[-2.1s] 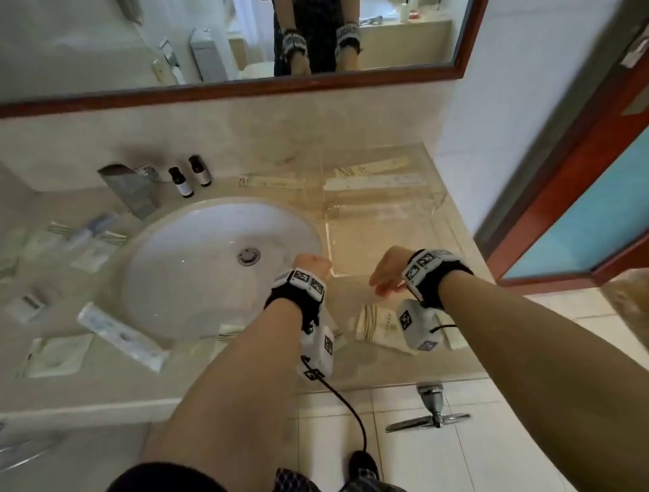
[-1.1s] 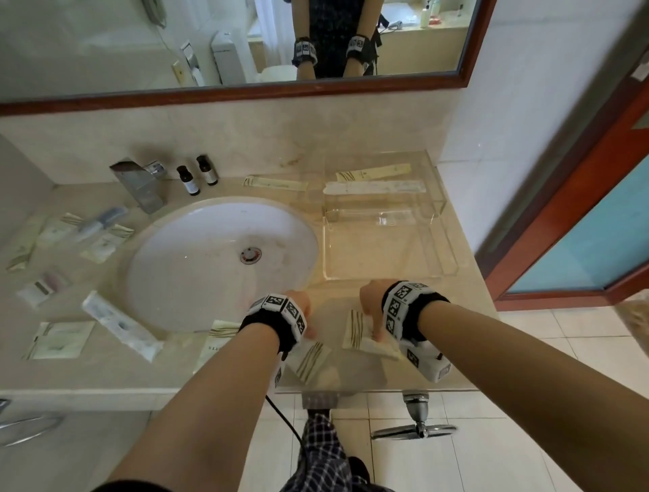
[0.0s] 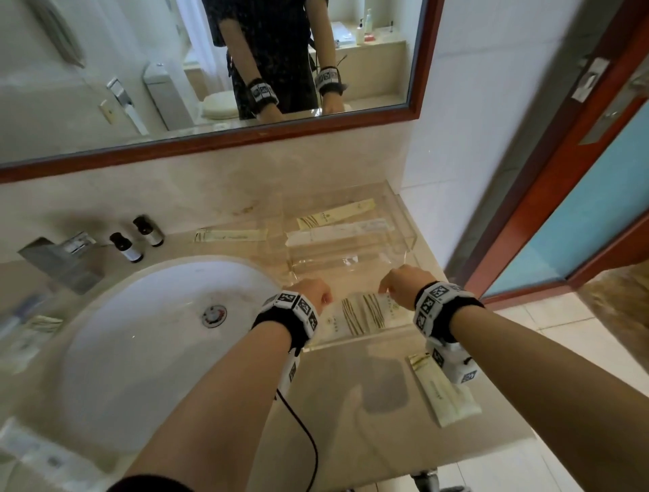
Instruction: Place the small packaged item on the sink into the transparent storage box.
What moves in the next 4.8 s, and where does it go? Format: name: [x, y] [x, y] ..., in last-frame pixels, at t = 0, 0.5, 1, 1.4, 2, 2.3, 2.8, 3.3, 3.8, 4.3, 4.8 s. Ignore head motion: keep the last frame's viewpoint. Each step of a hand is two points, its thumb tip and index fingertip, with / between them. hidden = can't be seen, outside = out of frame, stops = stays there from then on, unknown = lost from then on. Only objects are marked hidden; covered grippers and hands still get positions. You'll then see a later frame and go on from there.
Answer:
cream striped sachet: [443, 390] [443, 390] [443, 390] [421, 398] [275, 414] [252, 419] [310, 320] [388, 308] [381, 309] hidden hidden
cream striped sachet: outside outside outside outside outside outside [228, 369] [353, 319] [355, 324] hidden hidden
left hand: [318, 301]/[330, 300] [322, 317]/[333, 304] [320, 346]/[333, 337] [299, 375]/[310, 341] [195, 444]/[154, 429] [200, 453]/[157, 443] [230, 313]/[237, 303] [325, 295]/[345, 286] [328, 317]/[332, 300] [241, 344]/[243, 311] [3, 467]/[27, 430]
right hand: [397, 287]/[379, 291] [393, 306]/[381, 294] [416, 327]/[415, 325] [452, 399]/[451, 395] [264, 423]/[276, 408] [242, 421]/[249, 404] [314, 304]/[305, 288] [394, 281]/[378, 285] [388, 298]/[382, 293] [276, 295]/[271, 293] [62, 392]/[68, 385]

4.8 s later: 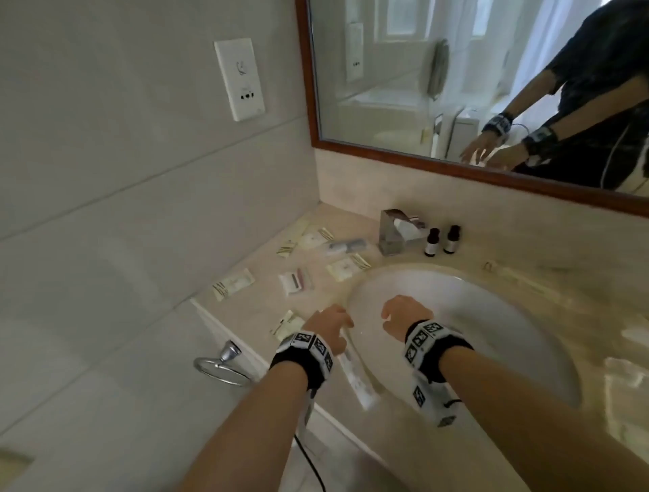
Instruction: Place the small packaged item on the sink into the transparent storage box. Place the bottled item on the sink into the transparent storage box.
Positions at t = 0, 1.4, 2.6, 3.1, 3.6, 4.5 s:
square cream sachet: [288, 326] [477, 327] outside hidden hidden hidden
long white plastic packet: [354, 373] [537, 305] outside hidden hidden hidden
small clear packet with red stripe: [294, 281] [294, 281] [294, 281] [294, 281] [294, 281] [301, 292]
left hand: [339, 335]/[352, 323] [465, 307]/[461, 305] [644, 426]/outside [536, 359]/[528, 350] [352, 285]/[350, 279] [307, 279]/[296, 276]
right hand: [389, 318]/[386, 315] [536, 320]/[537, 332] outside [601, 318]/[592, 325] [388, 259]/[388, 263] [341, 268]/[353, 252]

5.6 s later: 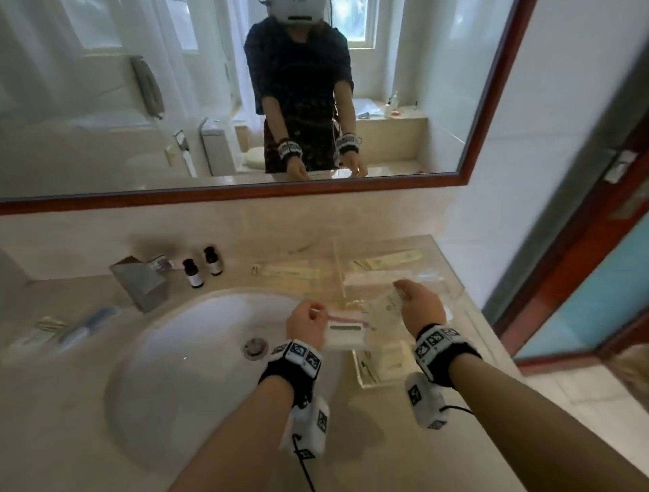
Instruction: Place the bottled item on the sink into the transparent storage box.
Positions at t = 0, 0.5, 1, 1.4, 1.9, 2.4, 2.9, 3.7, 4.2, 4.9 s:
small clear packet with red stripe: [344, 334] [387, 360] hidden hidden hidden [380, 360] stops
small cream striped sachet: [385, 309] [433, 352] [421, 356] [437, 354] [430, 357] [458, 350] hidden hidden hidden hidden
small cream striped sachet: [36, 336] [36, 336] [36, 336] [36, 336] [36, 336] [36, 336] [36, 336] [20, 347] [31, 343] [1, 356]
left hand: [322, 310]/[324, 309] [360, 343]/[367, 339] [405, 347]/[407, 329] [411, 360]/[411, 353] [409, 359]/[412, 359] [352, 338]/[351, 309] [161, 361]/[158, 337] outside outside outside
right hand: [410, 298]/[394, 281] [456, 334]/[455, 328] [432, 339]/[423, 338] [447, 339]/[441, 335] [416, 356]/[426, 340] [356, 319]/[358, 306] [170, 343]/[173, 338] [14, 345]/[23, 325] [19, 350]/[33, 316] outside/[1, 329]

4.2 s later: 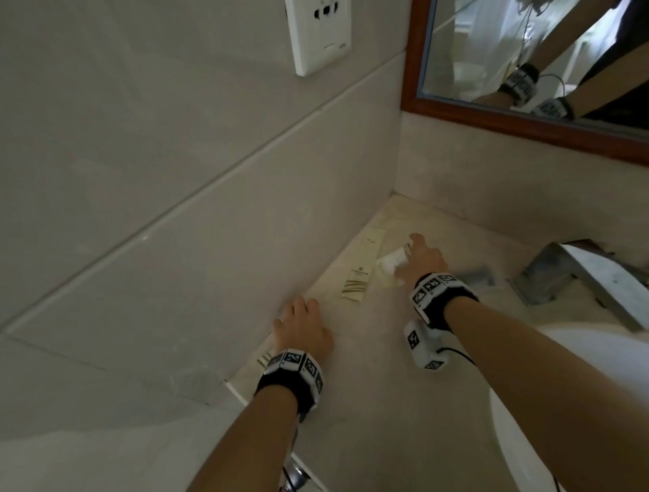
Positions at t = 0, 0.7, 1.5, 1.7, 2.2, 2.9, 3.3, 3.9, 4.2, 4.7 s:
cream sachet with striped end: [274, 351] [322, 353] outside outside outside outside outside outside outside outside
small cream striped sachet: [396, 263] [403, 281] outside outside outside outside outside hidden hidden hidden
left hand: [319, 325]/[311, 312] [326, 358]/[314, 351] outside outside outside outside outside outside outside outside
right hand: [397, 270]/[411, 239] [409, 277]/[417, 255] outside outside outside outside outside unknown

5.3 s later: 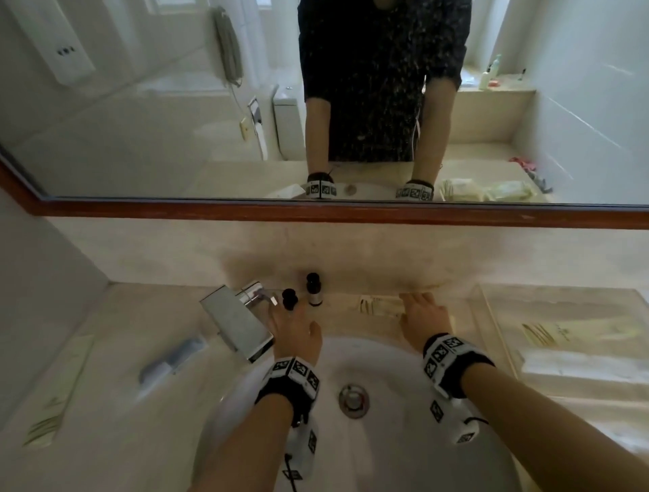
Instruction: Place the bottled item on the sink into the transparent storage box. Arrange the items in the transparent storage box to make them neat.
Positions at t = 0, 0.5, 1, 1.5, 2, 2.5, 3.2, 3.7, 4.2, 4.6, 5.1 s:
long narrow cream packet: [396, 306] [398, 312] [448, 297] [621, 356] [619, 437] [601, 440] [636, 457] stops
small dark bottle with white label: [290, 303] [307, 313] [400, 321] [560, 371] [564, 409] [564, 402] outside outside outside stops
left hand: [309, 321]/[305, 297] [317, 328]/[322, 305] [412, 339]/[422, 323] [563, 396]/[587, 343] [587, 426]/[555, 360] [595, 422]/[566, 363] outside outside outside/[636, 488] outside/[604, 465] outside/[614, 483]
right hand: [406, 313]/[403, 294] [402, 321]/[402, 304] [462, 304]/[451, 297] [631, 356]/[618, 355] [627, 418]/[608, 410] [595, 418]/[584, 409] outside outside outside [647, 470]/[638, 469] [641, 481]/outside

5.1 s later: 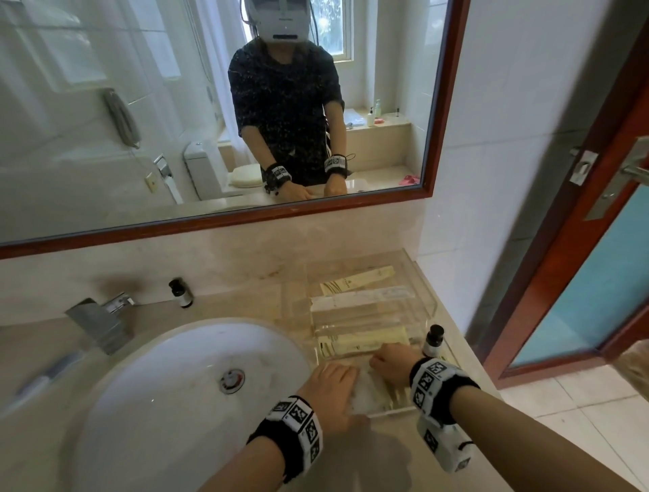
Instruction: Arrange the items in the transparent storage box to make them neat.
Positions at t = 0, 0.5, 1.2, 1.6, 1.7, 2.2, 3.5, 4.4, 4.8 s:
long yellowish striped packet: [357, 280] [357, 280] [361, 278] [358, 278] [360, 279] [353, 292] [353, 338] hidden hidden
long slim white packet: [361, 298] [361, 298] [361, 298] [361, 303] [359, 309] [352, 332] hidden hidden hidden
left hand: [381, 416]/[358, 364] [388, 422]/[373, 365] [335, 272]/[338, 272] [341, 295]/[333, 292] [340, 292]/[333, 293] [323, 298]/[321, 305] [327, 327]/[326, 320] [14, 421]/[29, 418] outside
right hand: [371, 357]/[386, 372] [377, 360]/[374, 368] [350, 314]/[352, 287] [367, 316]/[357, 309] [376, 337]/[366, 330] [374, 330]/[371, 334] [367, 334]/[361, 326] [79, 391]/[76, 396] [7, 405]/[5, 391]

